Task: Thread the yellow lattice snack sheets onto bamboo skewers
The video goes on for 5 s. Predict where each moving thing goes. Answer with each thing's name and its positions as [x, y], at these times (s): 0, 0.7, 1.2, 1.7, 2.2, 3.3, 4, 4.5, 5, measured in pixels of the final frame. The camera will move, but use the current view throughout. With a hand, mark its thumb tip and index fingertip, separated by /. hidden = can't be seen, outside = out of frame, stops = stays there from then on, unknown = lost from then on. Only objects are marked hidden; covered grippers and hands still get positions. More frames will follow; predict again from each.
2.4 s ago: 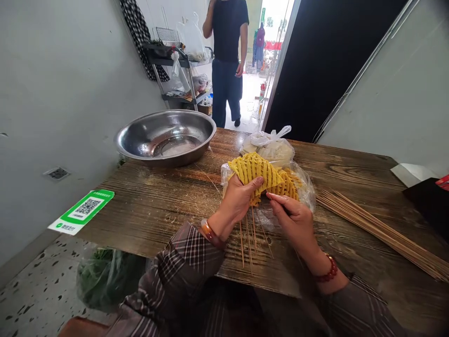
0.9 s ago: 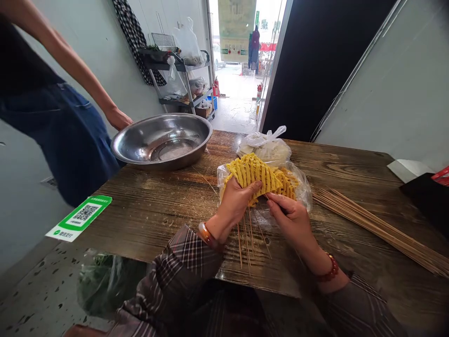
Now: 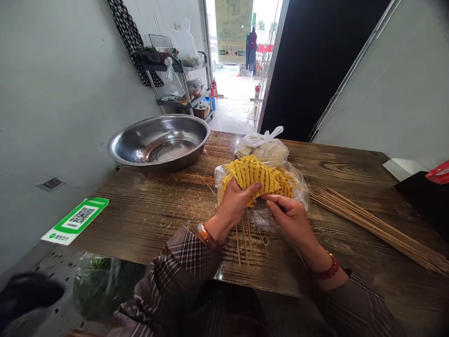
left hand: [265, 183]/[259, 174] [264, 183]/[260, 174] [255, 176]/[249, 168] [250, 173]/[247, 167] [252, 174]/[249, 169] [258, 178]/[254, 171] [252, 174]/[250, 171] [252, 175]/[251, 171] [256, 176]/[253, 169]

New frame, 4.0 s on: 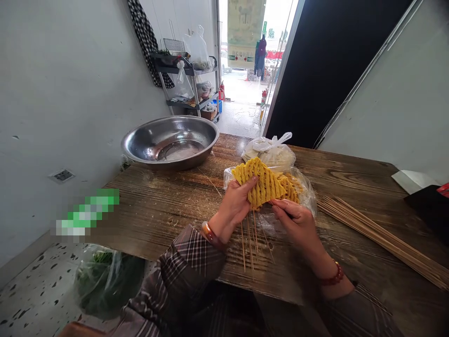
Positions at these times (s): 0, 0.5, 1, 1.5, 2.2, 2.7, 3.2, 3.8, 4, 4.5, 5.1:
bamboo skewer: [272, 203] [273, 203] [273, 205] [278, 215] [266, 205] [266, 205] [268, 205] [268, 205] [268, 205] [271, 207] [272, 200]
left hand: [262, 177]/[259, 174] [263, 178]/[260, 174] [266, 179]/[262, 172] [270, 182]/[266, 175] [255, 173]/[253, 170] [257, 174]/[256, 169] [260, 175]/[258, 171] [256, 172]/[258, 170] [257, 172]/[259, 170] [259, 174]/[261, 172] [253, 169]/[256, 171]

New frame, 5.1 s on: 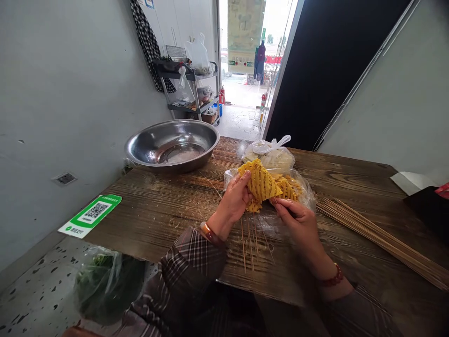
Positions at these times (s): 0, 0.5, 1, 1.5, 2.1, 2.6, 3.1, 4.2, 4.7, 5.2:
yellow lattice snack sheet: [260, 182] [259, 181] [261, 181] [268, 177] [277, 181] [260, 190] [253, 184] [244, 182] [240, 181] [240, 181]
bamboo skewer: [272, 201] [273, 202] [274, 203] [284, 198] [293, 200] [276, 207] [277, 224] [254, 240] stops
left hand: [253, 171]/[256, 173] [265, 182]/[262, 176] [269, 186]/[265, 178] [266, 180]/[262, 175] [234, 177]/[237, 169] [237, 172]/[240, 170] [239, 172]/[240, 175] [267, 194]/[270, 194] [263, 196]/[264, 198] [264, 193]/[268, 191]
right hand: [276, 206]/[272, 200] [274, 206]/[270, 201] [274, 206]/[270, 202] [283, 201]/[278, 198] [291, 201]/[287, 197] [275, 210]/[273, 208] [262, 197]/[262, 196] [282, 195]/[277, 194] [276, 192]/[271, 185] [282, 195]/[276, 185]

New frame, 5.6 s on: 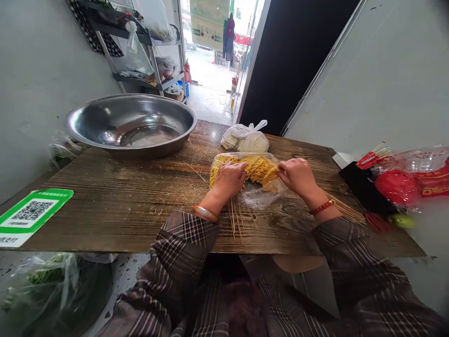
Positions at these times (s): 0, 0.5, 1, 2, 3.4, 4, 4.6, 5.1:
yellow lattice snack sheet: [262, 170] [264, 168] [248, 161] [237, 161] [240, 149] [268, 164] [251, 159] [248, 160]
bamboo skewer: hidden hidden hidden hidden hidden hidden [298, 180] [268, 169]
right hand: [276, 173]/[278, 172] [277, 162]/[278, 163] [259, 158]/[255, 155] [253, 174]/[245, 167] [317, 184]/[311, 177] [295, 186]/[295, 187] [301, 177]/[298, 178] [270, 169]/[264, 166]

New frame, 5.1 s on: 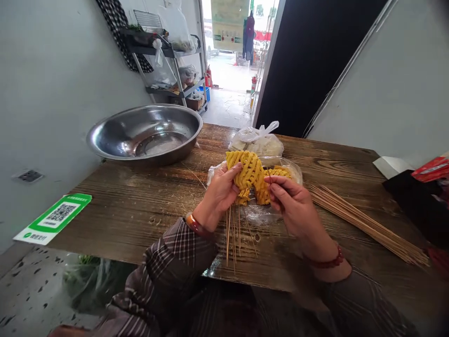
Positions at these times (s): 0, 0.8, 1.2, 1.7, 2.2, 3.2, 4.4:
yellow lattice snack sheet: [246, 172] [269, 200] [269, 201] [275, 188] [275, 193] [267, 177] [243, 170]
bamboo skewer: [270, 185] [287, 187] [291, 208] [297, 236] [297, 233] [282, 234] [257, 189]
left hand: [246, 163]/[245, 160] [271, 195]/[275, 183] [275, 193]/[270, 179] [265, 182]/[261, 166] [267, 183]/[265, 166] [266, 177]/[266, 174] [254, 174]/[250, 165]
right hand: [272, 185]/[266, 181] [284, 184]/[276, 183] [272, 192]/[267, 189] [286, 179]/[278, 176] [281, 184]/[273, 180] [273, 187]/[267, 175] [263, 201]/[254, 192]

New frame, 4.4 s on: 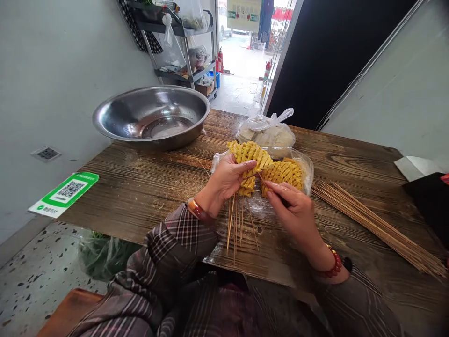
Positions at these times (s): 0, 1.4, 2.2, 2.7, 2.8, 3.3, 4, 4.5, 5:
yellow lattice snack sheet: [250, 159] [254, 157] [258, 158] [258, 160] [258, 160] [263, 164] [258, 158] [259, 158] [262, 162]
bamboo skewer: [263, 181] [265, 179] [271, 183] stops
left hand: [261, 163]/[258, 154] [267, 168]/[261, 156] [273, 175]/[264, 156] [273, 172]/[266, 156] [273, 174]/[266, 157] [278, 178]/[269, 161] [273, 172]/[264, 157] [274, 174]/[265, 159] [277, 178]/[267, 162]
right hand: [269, 193]/[260, 183] [270, 190]/[261, 181] [273, 189]/[265, 185] [270, 189]/[267, 191] [271, 189]/[267, 193] [272, 186]/[268, 191] [270, 189]/[264, 186] [270, 188]/[264, 190] [271, 187]/[266, 193]

